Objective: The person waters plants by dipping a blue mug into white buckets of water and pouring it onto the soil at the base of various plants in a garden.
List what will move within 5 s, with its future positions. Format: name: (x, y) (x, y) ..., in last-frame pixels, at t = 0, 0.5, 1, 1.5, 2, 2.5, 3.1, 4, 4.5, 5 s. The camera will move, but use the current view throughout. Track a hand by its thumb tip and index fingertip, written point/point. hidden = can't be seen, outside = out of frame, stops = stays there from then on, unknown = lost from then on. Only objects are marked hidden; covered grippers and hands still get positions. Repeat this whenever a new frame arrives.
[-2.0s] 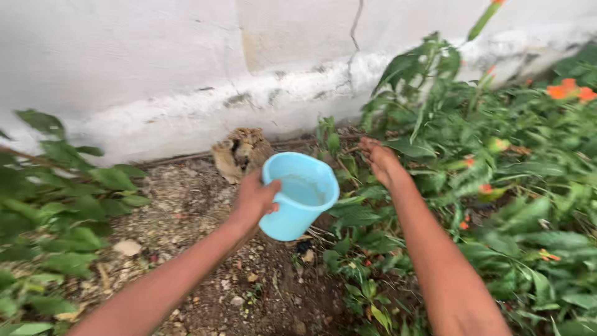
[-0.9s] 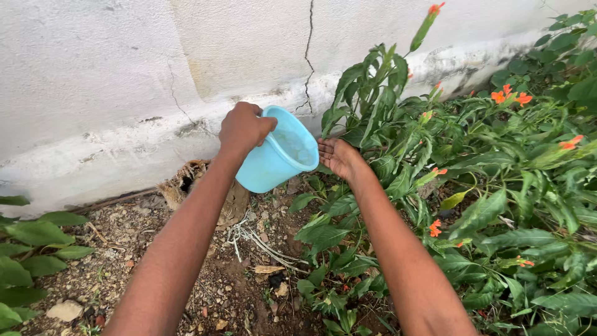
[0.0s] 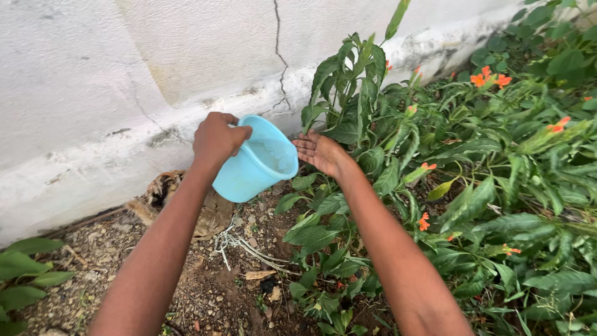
light blue plastic mug: (257, 160) (252, 159) (257, 160) (254, 158) (253, 160) (252, 162) (251, 161) (251, 149) (245, 131) (242, 122)
left hand: (248, 133)/(238, 129) (239, 132)/(230, 128) (247, 133)/(238, 130) (246, 131)/(233, 125) (243, 133)/(230, 128) (241, 133)/(229, 128) (241, 132)/(229, 131) (235, 117)/(224, 115) (227, 87)/(223, 99) (220, 69)/(214, 91)
right hand: (311, 132)/(299, 137) (339, 126)/(335, 122) (330, 131)/(314, 134) (322, 127)/(304, 136) (321, 126)/(308, 134) (318, 127)/(307, 134) (313, 130)/(298, 137) (364, 108)/(368, 112) (319, 83)/(320, 84) (292, 94)/(285, 103)

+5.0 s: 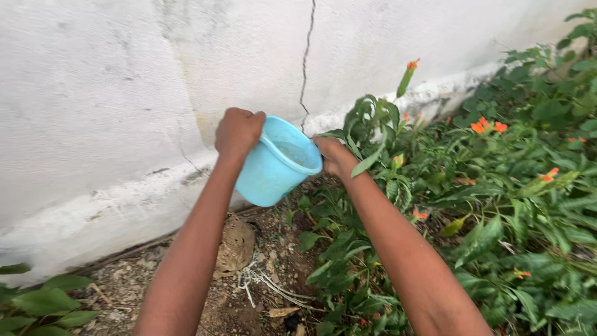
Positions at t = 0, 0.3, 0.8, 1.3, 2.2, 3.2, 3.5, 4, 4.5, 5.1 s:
light blue plastic mug: (278, 161) (275, 163) (269, 163) (246, 175) (266, 178) (269, 176) stops
left hand: (262, 117)/(256, 135) (258, 117)/(255, 125) (245, 112)/(241, 118) (223, 125)/(222, 136) (250, 130)/(246, 136) (254, 128)/(250, 135) (253, 129)/(249, 136) (252, 129)/(248, 136) (253, 126)/(249, 134) (257, 126)/(253, 135)
right hand: (314, 136)/(306, 144) (314, 138)/(307, 150) (311, 142)/(302, 151) (295, 151)/(286, 162) (307, 157)/(298, 168) (310, 158)/(303, 163) (313, 155)/(303, 168) (313, 153)/(303, 168) stops

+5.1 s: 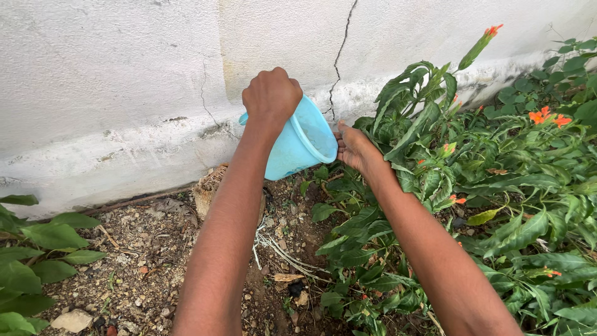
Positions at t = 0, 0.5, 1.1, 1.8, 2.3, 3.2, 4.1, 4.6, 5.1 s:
right hand: (342, 121)/(327, 136) (341, 122)/(326, 137) (339, 124)/(324, 139) (339, 124)/(324, 139) (338, 123)/(323, 139) (338, 122)/(322, 138) (350, 107)/(327, 138) stops

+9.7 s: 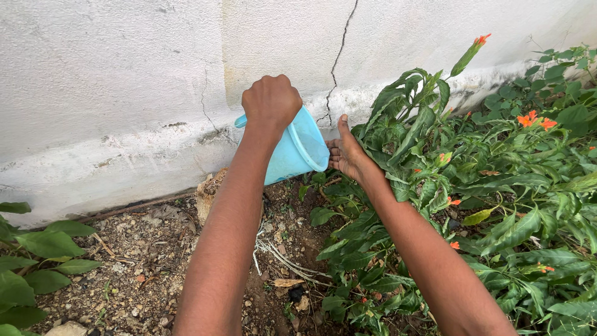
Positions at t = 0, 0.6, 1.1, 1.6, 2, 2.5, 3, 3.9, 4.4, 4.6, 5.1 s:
left hand: (287, 91)/(282, 101) (287, 91)/(283, 103) (286, 91)/(282, 101) (286, 93)/(283, 102) (286, 93)/(283, 101) (277, 84)/(266, 95) (281, 80)/(275, 98) (304, 77)/(292, 90) (306, 80)/(291, 94) (307, 82)/(291, 96) (307, 85)/(290, 99)
right hand: (346, 115)/(324, 145) (347, 116)/(326, 145) (347, 117)/(324, 146) (346, 119)/(321, 147) (347, 120)/(323, 148) (354, 107)/(345, 117) (414, 123)/(399, 129) (356, 117)/(336, 134) (351, 118)/(333, 135) (351, 117)/(332, 134) (351, 115)/(327, 137)

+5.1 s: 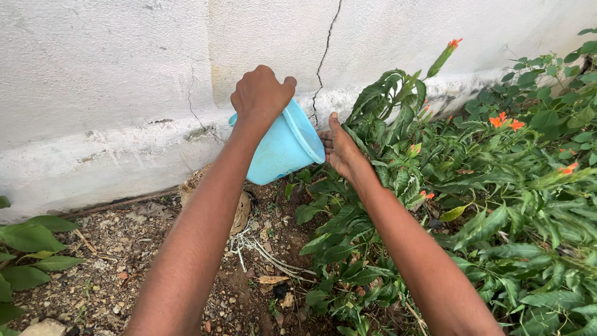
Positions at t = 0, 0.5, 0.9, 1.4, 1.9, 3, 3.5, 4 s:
light blue plastic mug: (282, 143) (281, 146) (280, 147) (275, 150) (271, 152) (266, 157) stops
left hand: (291, 82)/(274, 96) (286, 86)/(273, 100) (285, 87)/(272, 98) (278, 91)/(267, 102) (272, 92)/(261, 102) (269, 97)/(260, 109) (272, 98)/(261, 114) (271, 98)/(261, 114)
right hand: (336, 114)/(313, 136) (335, 113)/(313, 137) (333, 113)/(312, 138) (329, 115)/(305, 140) (325, 116)/(303, 140) (317, 124)/(304, 144) stops

